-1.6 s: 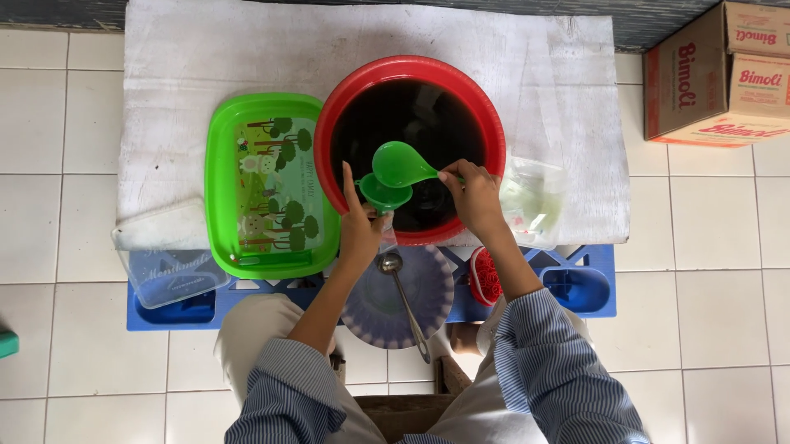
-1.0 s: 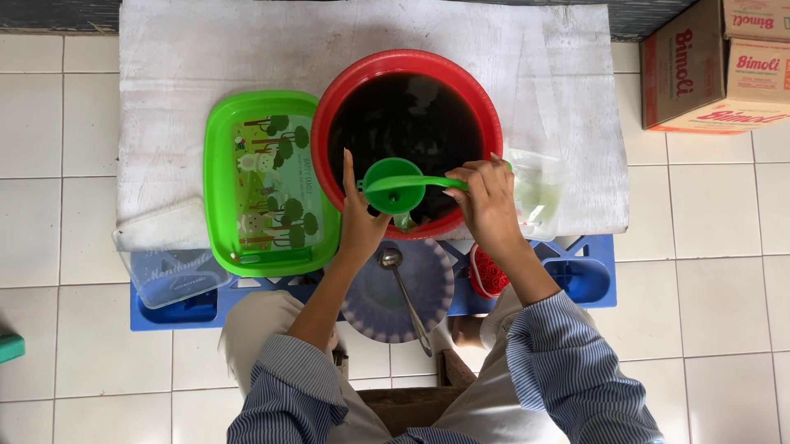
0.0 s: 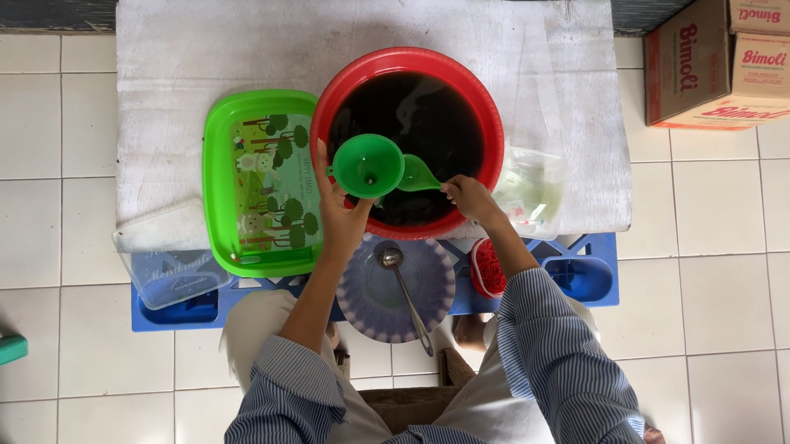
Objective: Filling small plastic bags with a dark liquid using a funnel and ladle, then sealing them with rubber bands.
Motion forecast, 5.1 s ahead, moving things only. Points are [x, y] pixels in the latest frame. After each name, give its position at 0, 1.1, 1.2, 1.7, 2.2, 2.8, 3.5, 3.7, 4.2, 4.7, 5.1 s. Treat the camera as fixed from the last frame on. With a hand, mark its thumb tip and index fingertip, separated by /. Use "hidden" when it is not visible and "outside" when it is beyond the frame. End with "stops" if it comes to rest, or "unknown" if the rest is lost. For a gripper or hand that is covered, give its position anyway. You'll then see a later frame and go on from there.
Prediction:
green plastic funnel: [368, 165] [385, 166] [387, 167] [393, 170] [383, 167] [371, 163] [388, 172] [385, 171] [376, 167] stops
green plastic ladle: [418, 176] [440, 134] [432, 139] [417, 158] [450, 175] [413, 154] [425, 142] [424, 142] [433, 176] [423, 166] [443, 133]
left hand: [381, 186]/[315, 141] [386, 188]/[338, 148] [388, 189]/[342, 149] [390, 190]/[345, 148] [383, 188]/[337, 148] [371, 187]/[328, 148] [386, 191]/[343, 150] [384, 188]/[339, 148] [377, 184]/[332, 145] stops
right hand: [443, 184]/[444, 188] [476, 157]/[481, 157] [468, 161]/[474, 160] [453, 171]/[462, 161] [474, 185]/[483, 179] [430, 170]/[432, 172] [463, 167]/[469, 156] [456, 172]/[467, 156] [455, 189]/[461, 186] [448, 177]/[448, 178] [477, 150]/[479, 152]

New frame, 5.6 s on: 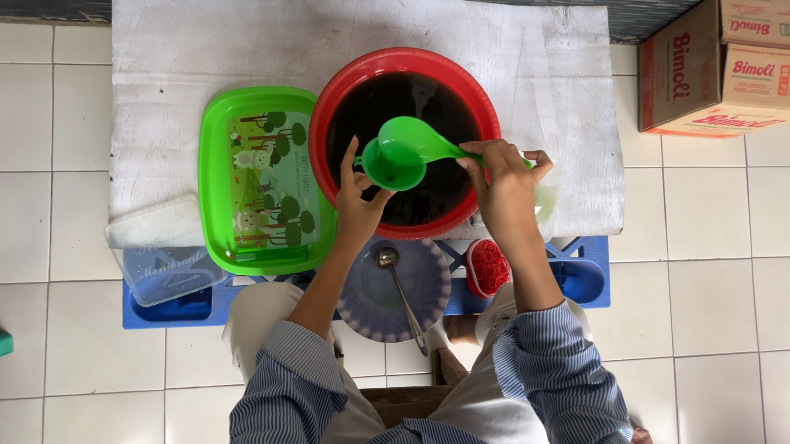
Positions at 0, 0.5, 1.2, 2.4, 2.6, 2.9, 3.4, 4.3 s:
green plastic funnel: [393, 166] [383, 160] [374, 154] [381, 164] [383, 160] [382, 159] [383, 160] [386, 167]
green plastic ladle: [418, 142] [442, 123] [418, 171] [415, 139] [450, 118] [430, 185] [432, 156] [420, 136]
left hand: [395, 184]/[350, 141] [387, 181]/[342, 139] [381, 175]/[338, 136] [386, 179]/[346, 142] stops
right hand: [458, 159]/[465, 153] [468, 156]/[473, 150] [440, 181]/[440, 182] [462, 152]/[464, 140] [478, 149]/[487, 141] [448, 196]/[452, 192] [463, 172]/[461, 168] [465, 162]/[465, 156]

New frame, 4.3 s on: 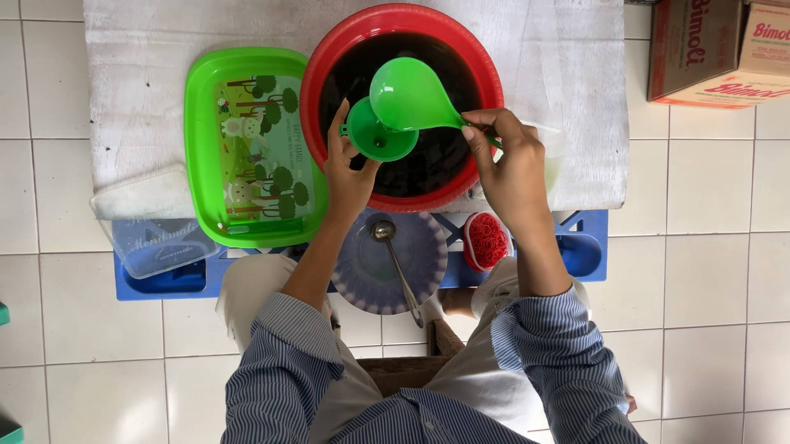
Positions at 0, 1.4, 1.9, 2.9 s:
green plastic funnel: [380, 133] [385, 223] [367, 250] [401, 265]
green plastic ladle: [417, 99] [426, 218] [383, 265] [385, 309]
left hand: [384, 146]/[343, 104] [388, 246]/[368, 215] [367, 270]/[350, 245] [380, 279]/[370, 253]
right hand: [465, 128]/[465, 120] [436, 246]/[443, 238] [400, 285]/[403, 272] [428, 286]/[431, 289]

